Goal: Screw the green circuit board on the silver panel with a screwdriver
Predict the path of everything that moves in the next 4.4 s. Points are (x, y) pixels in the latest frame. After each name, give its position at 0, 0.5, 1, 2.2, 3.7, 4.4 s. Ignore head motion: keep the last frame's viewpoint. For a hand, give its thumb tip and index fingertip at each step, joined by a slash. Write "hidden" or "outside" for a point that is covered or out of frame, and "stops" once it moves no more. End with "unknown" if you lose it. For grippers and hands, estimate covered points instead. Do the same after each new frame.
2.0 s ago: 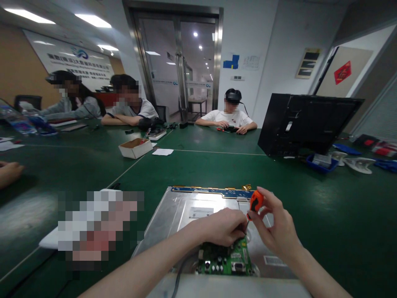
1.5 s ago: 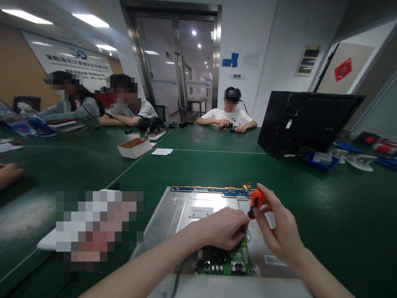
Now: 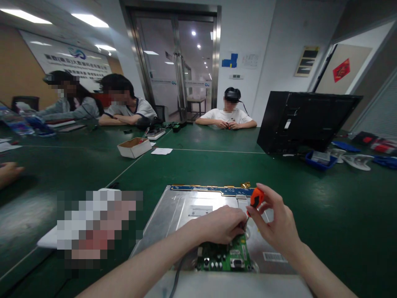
orange and black screwdriver: (254, 204) (254, 204) (254, 204) (254, 205) (263, 203) (268, 204)
left hand: (239, 233)/(242, 233) (239, 233)/(241, 233) (239, 233)/(241, 232) (239, 235)/(241, 233) (207, 208)/(208, 208) (210, 238)/(215, 246)
right hand: (251, 207)/(256, 186) (250, 206)/(257, 187) (254, 207)/(254, 185) (255, 207)/(256, 186) (264, 206)/(268, 185) (267, 204)/(273, 184)

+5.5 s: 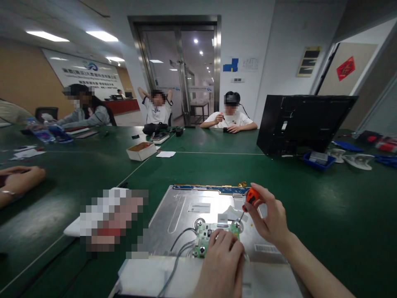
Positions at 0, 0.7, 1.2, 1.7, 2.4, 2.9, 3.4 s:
orange and black screwdriver: (249, 203) (266, 217) (276, 222) (267, 223) (266, 225) (259, 229) (253, 229)
left hand: (238, 259)/(245, 260) (238, 258)/(246, 262) (237, 257)/(243, 259) (236, 262)/(243, 259) (235, 257)/(244, 260) (233, 258)/(246, 245) (232, 254)/(246, 249)
right hand: (249, 202)/(250, 186) (265, 221)/(275, 199) (279, 223)/(291, 201) (269, 222)/(276, 202) (267, 227)/(274, 206) (259, 232)/(265, 210) (250, 233)/(250, 212)

